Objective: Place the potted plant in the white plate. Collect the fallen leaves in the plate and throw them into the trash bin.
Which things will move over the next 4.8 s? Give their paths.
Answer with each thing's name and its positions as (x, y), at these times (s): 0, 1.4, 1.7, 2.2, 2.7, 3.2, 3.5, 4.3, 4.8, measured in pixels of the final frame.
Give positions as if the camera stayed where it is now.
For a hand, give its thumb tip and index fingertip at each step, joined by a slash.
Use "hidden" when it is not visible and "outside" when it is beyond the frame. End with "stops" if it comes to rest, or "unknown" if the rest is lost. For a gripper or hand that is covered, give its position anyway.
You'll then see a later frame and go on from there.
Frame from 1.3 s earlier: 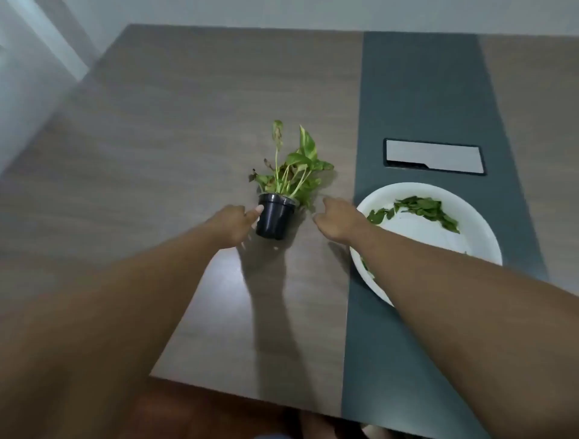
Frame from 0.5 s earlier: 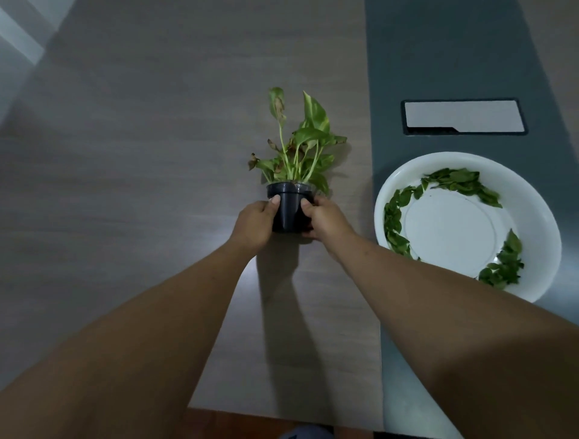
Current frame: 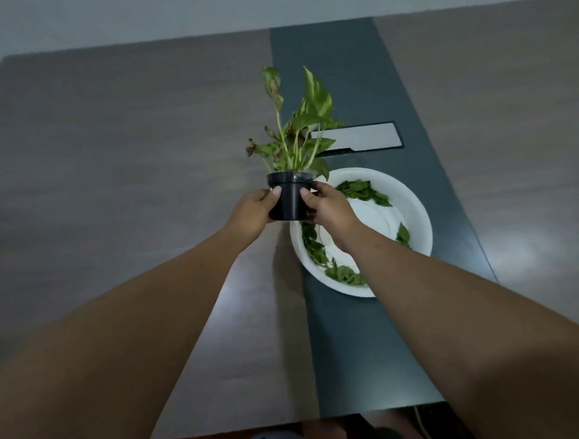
leafy plant in black pot: (291, 167) (377, 213) (369, 214) stops
bunch of loose green leaves: (315, 249) (315, 249) (315, 249) (336, 270) (333, 261) (332, 259) (339, 256) (462, 304) (565, 429)
bunch of loose green leaves: (346, 274) (346, 274) (346, 274) (358, 267) (361, 263) (361, 258) (367, 256) (501, 330) outside
left hand: (278, 189)/(285, 197) (360, 243)/(360, 234) (346, 246)/(318, 214) (354, 275)/(336, 257) (338, 268)/(336, 264) (349, 268)/(343, 263) (359, 264)/(354, 259) (495, 329)/(496, 321) outside
right hand: (300, 192)/(302, 187) (379, 246)/(379, 239) (384, 256)/(395, 228) (373, 276)/(382, 245) (393, 262)/(390, 261) (390, 262)/(396, 260) (400, 268)/(409, 260) (560, 364)/(578, 365) outside

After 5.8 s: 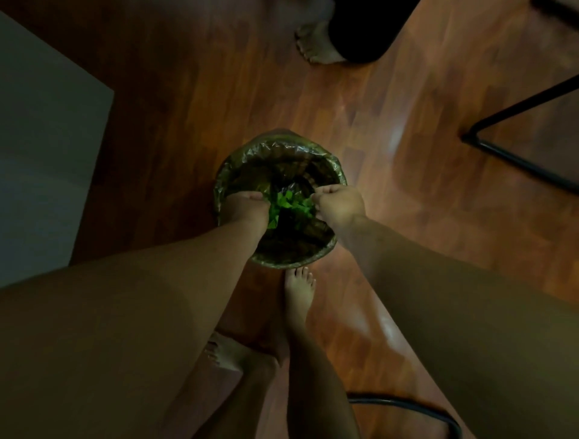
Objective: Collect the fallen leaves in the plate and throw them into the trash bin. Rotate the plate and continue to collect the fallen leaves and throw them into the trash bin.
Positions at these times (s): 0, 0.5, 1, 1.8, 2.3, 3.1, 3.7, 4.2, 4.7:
left hand: (265, 201)/(262, 193) (254, 148)/(268, 167) unknown
right hand: (315, 196)/(311, 199) (347, 167)/(334, 180) unknown

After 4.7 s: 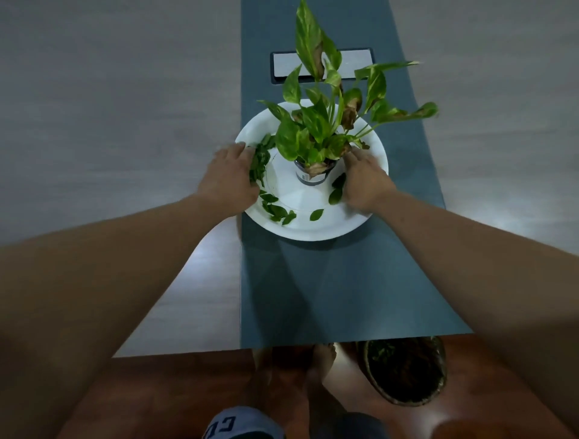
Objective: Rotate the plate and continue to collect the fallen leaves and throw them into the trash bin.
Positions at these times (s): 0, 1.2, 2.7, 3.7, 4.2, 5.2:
bunch of loose green leaves: (273, 207) (277, 207) (269, 206) (282, 201) (452, 247) (432, 365)
small bunch of green leaves: (337, 190) (302, 215) (315, 210) (324, 204) (489, 305) (467, 398)
left hand: (254, 184)/(251, 148) (268, 201)/(277, 199) (268, 198)/(275, 194) (290, 206)/(288, 200) (444, 244)/(437, 232) (432, 365)/(432, 360)
right hand: (346, 190)/(345, 159) (291, 225)/(294, 199) (326, 209)/(317, 205) (328, 207)/(331, 200) (475, 299)/(487, 302) (453, 396)/(462, 396)

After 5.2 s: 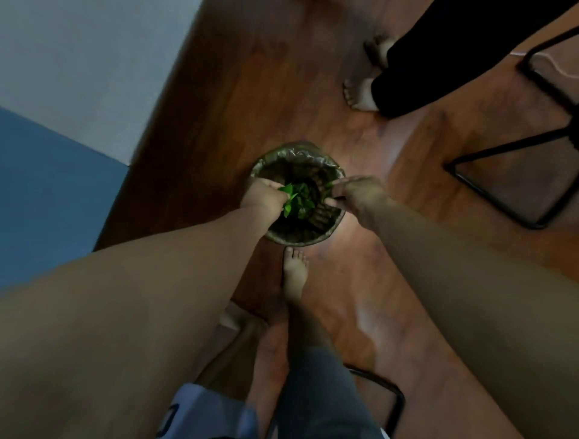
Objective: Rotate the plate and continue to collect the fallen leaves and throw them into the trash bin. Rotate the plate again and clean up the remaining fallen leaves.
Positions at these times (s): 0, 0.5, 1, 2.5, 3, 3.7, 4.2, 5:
left hand: (289, 195)/(287, 189) (278, 194)/(286, 189) (303, 165)/(303, 173) outside outside outside outside outside
right hand: (331, 195)/(332, 187) (326, 195)/(320, 196) (340, 172)/(335, 184) outside outside outside outside outside

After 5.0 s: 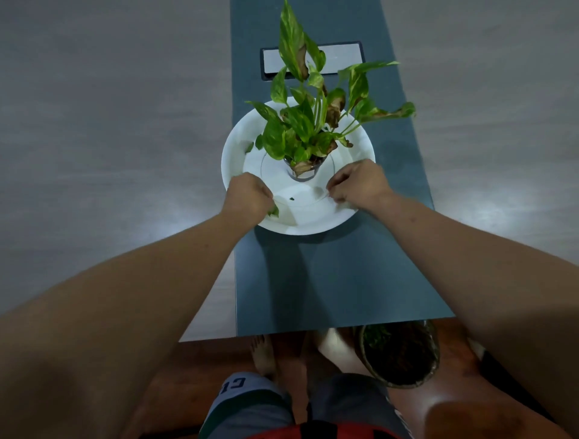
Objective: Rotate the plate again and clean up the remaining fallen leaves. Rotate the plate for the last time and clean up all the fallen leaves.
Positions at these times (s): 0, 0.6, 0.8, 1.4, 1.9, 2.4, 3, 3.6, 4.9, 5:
round white plate: (299, 167) (299, 167) (299, 167) (299, 167) (299, 167) (299, 167) (299, 167) (299, 167) (312, 165) (312, 164)
small bunch of green leaves: (272, 210) (309, 220) (374, 247) (504, 414) (427, 360) (408, 344) hidden hidden hidden hidden
pinch of small leaf scraps: (337, 195) (379, 222) (441, 266) outside (451, 385) hidden hidden hidden hidden hidden
left hand: (268, 204)/(268, 200) (302, 219)/(300, 211) (368, 242)/(367, 238) (499, 402)/(507, 401) (427, 354)/(431, 356) (411, 337)/(405, 335) (519, 355)/(504, 363) (309, 211)/(298, 230) (237, 161)/(228, 160) (241, 162)/(231, 156)
right hand: (338, 194)/(329, 188) (378, 224)/(381, 219) (433, 267)/(441, 263) (524, 436)/(535, 434) (442, 384)/(447, 380) (427, 375)/(424, 370) (520, 403)/(514, 410) (431, 245)/(417, 249) (360, 201)/(358, 198) (359, 210)/(353, 205)

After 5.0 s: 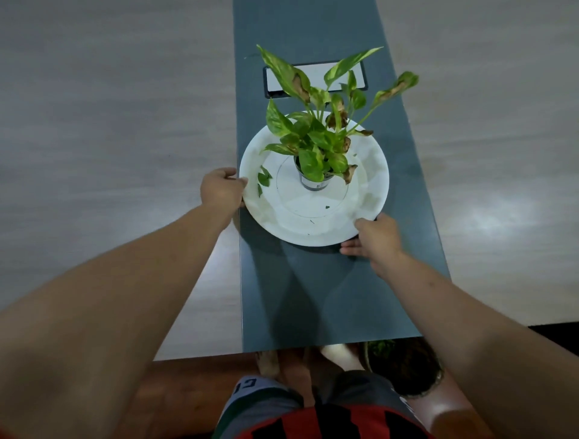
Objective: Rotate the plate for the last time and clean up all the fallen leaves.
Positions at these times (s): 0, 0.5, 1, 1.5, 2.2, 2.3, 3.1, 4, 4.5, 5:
few small green leaves: (263, 178) (263, 178) (263, 178) (263, 178) hidden hidden hidden (410, 283) outside (466, 395)
left hand: (244, 180)/(234, 173) (274, 227)/(265, 232) (262, 224)/(260, 230) (239, 207)/(240, 212) (267, 206)/(255, 199) (260, 205)/(256, 200) (270, 198)/(268, 197) (335, 257)/(342, 253) (469, 381)/(481, 381) (426, 371)/(430, 367)
right hand: (361, 227)/(355, 222) (378, 187)/(374, 182) (374, 202)/(368, 198) (362, 211)/(357, 205) (323, 219)/(336, 207) (324, 219)/(334, 204) (345, 209)/(332, 204) (403, 275)/(411, 262) (519, 415)/(534, 405) (452, 395)/(458, 386)

